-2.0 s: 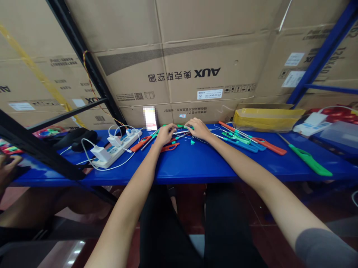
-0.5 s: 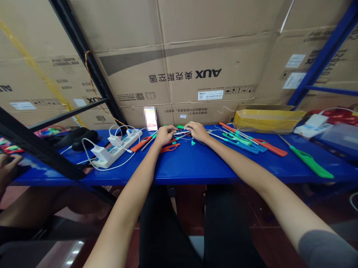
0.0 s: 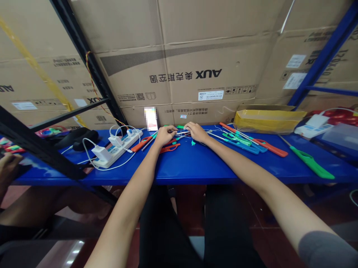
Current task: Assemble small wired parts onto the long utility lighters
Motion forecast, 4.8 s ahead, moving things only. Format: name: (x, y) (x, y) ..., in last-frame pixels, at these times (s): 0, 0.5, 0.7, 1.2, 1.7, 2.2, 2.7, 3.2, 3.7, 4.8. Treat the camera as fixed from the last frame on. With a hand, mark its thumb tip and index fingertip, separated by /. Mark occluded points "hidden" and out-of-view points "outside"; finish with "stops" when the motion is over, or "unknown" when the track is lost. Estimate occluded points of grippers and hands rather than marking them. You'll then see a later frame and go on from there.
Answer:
right hand: (187, 128)/(183, 130) (186, 129)/(183, 131) (186, 129)/(183, 131) (186, 129)/(183, 131) (186, 130)/(183, 129) (185, 130)/(182, 127) (189, 123)/(188, 122) (191, 121)/(192, 121) (195, 124)/(190, 125) (186, 128)/(183, 127)

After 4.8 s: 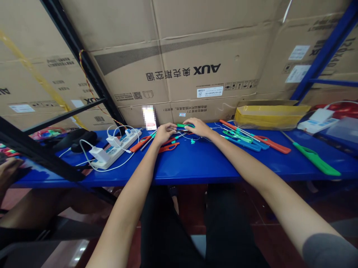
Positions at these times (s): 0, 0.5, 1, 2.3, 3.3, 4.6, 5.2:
right hand: (185, 127)/(181, 126) (183, 133)/(180, 133) (183, 131)/(181, 132) (182, 130)/(177, 126) (181, 131)/(179, 132) stops

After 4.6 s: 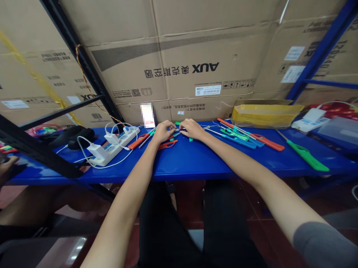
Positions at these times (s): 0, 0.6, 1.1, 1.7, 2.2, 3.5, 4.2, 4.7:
right hand: (181, 131)/(179, 131) (183, 130)/(180, 130) (184, 128)/(181, 127) (186, 127)/(182, 127) (188, 126)/(184, 127) (190, 124)/(187, 125) stops

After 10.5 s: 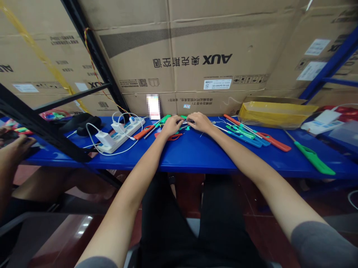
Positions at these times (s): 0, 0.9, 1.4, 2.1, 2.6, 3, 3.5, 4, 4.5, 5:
left hand: (183, 121)/(186, 122) (181, 122)/(184, 122) (181, 121)/(183, 121) (180, 118)/(182, 118) (177, 117)/(180, 117) (177, 116)/(179, 117) (175, 115)/(177, 116) (176, 115)/(178, 116) (178, 116)/(178, 117) (179, 117)/(179, 118)
right hand: (188, 123)/(186, 123) (188, 122)/(185, 123) (188, 120)/(185, 122) (188, 121)/(185, 119) (191, 119)/(186, 117) (191, 118)/(188, 119) (191, 115)/(187, 115) (192, 117)/(189, 117) stops

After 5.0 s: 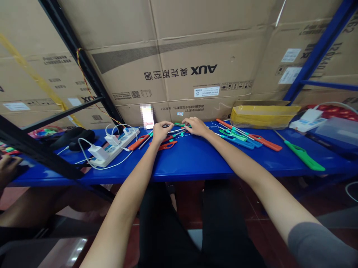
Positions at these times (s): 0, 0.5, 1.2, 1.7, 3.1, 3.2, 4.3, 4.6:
right hand: (185, 126)/(181, 125) (186, 126)/(182, 126) (184, 125)/(183, 127) (187, 126)/(183, 127) (182, 122)/(184, 126) (183, 121)/(184, 126) (183, 118)/(184, 126) (183, 118)/(185, 125)

